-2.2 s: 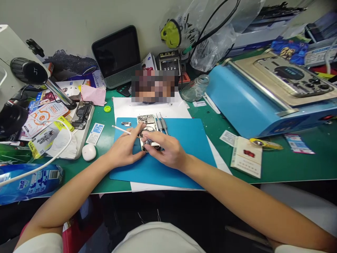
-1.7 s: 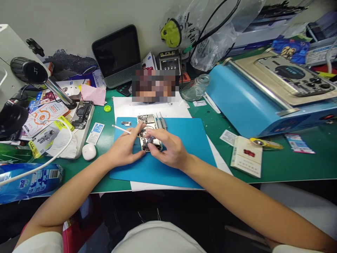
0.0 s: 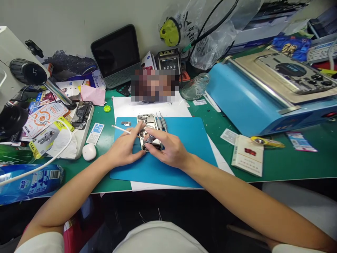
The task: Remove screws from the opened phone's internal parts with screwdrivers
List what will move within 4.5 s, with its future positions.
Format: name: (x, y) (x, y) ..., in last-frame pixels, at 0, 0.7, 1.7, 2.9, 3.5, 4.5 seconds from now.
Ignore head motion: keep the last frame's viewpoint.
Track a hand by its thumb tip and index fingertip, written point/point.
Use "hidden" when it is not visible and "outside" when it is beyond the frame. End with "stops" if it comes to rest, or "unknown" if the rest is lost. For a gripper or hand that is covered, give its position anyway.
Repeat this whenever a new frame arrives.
right hand: (147, 144)/(145, 130) (148, 144)/(147, 128) (149, 142)/(150, 127) (147, 145)/(146, 130) (148, 143)/(148, 127) (151, 140)/(152, 122)

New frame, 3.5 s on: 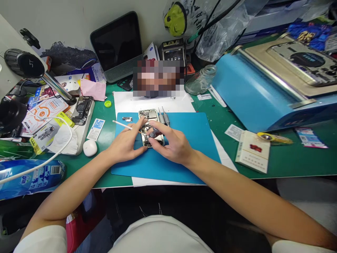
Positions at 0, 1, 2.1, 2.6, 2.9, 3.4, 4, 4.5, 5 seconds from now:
right hand: (150, 139)/(149, 122) (153, 135)/(154, 117) (151, 137)/(152, 120) (151, 137)/(151, 121) (151, 137)/(150, 121) (148, 142)/(148, 127) (151, 139)/(150, 123) (152, 137)/(153, 119) (150, 142)/(161, 126)

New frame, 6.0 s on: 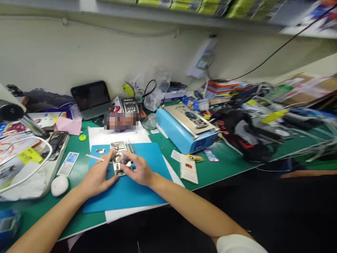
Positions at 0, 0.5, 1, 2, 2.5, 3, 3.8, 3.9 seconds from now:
white cigarette: (95, 157) (99, 158) (100, 158) outside hidden hidden (93, 173) (95, 173)
left hand: (117, 173)/(114, 147) (120, 178)/(117, 149) (120, 178)/(118, 148) outside outside unknown
right hand: (123, 166)/(122, 152) (125, 167)/(124, 155) (126, 166)/(126, 153) (127, 167)/(127, 154) (127, 168)/(126, 155) (127, 168)/(126, 155) (123, 173)/(127, 162) (123, 173)/(126, 162)

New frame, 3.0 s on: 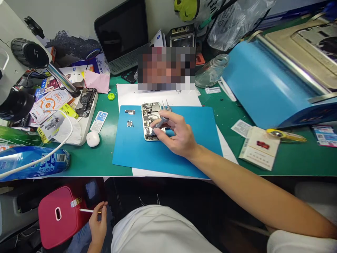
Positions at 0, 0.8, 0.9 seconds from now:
gray precision screwdriver: (161, 122) (155, 127) (156, 128)
right hand: (155, 131)/(157, 114) (150, 135)/(156, 123) (150, 135)/(156, 123)

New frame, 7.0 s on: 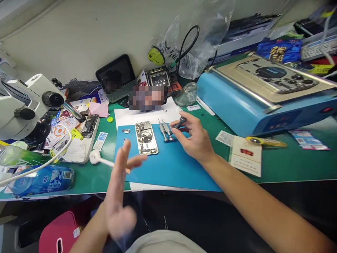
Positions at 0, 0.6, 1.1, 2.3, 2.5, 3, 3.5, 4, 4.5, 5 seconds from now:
gray precision screwdriver: (180, 123) (176, 125) (157, 135) (147, 141) (147, 141) (148, 140) (147, 143) (147, 141) stops
right hand: (172, 130)/(178, 112) (168, 133)/(174, 117) (152, 141)/(154, 128) (146, 146)/(143, 135) (145, 146)/(143, 135) (146, 144)/(142, 134) (145, 147)/(140, 140) (147, 145)/(143, 134) (148, 146)/(144, 135) (150, 144)/(145, 131)

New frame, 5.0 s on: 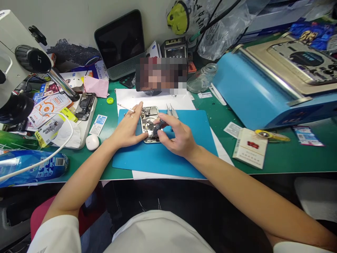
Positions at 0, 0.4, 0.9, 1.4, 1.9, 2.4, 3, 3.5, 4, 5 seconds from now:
gray precision screwdriver: (160, 125) (157, 127) (159, 126) (163, 122) (167, 118) (168, 117) (171, 115) (171, 116) (171, 116) (168, 118)
left hand: (148, 134)/(145, 103) (149, 134)/(146, 102) (148, 134)/(145, 102) (144, 131)/(149, 102) (149, 136)/(155, 107) (146, 133)/(154, 106) (131, 132)/(141, 108) (130, 135)/(144, 113) (130, 135)/(145, 114) (134, 129)/(143, 105)
right hand: (157, 130)/(158, 114) (155, 132)/(158, 116) (153, 131)/(157, 115) (156, 128)/(165, 109) (157, 128)/(168, 110) (158, 126)/(170, 108) (162, 123)/(174, 105) (162, 124)/(173, 106) (161, 126)/(172, 106) (159, 127)/(168, 108)

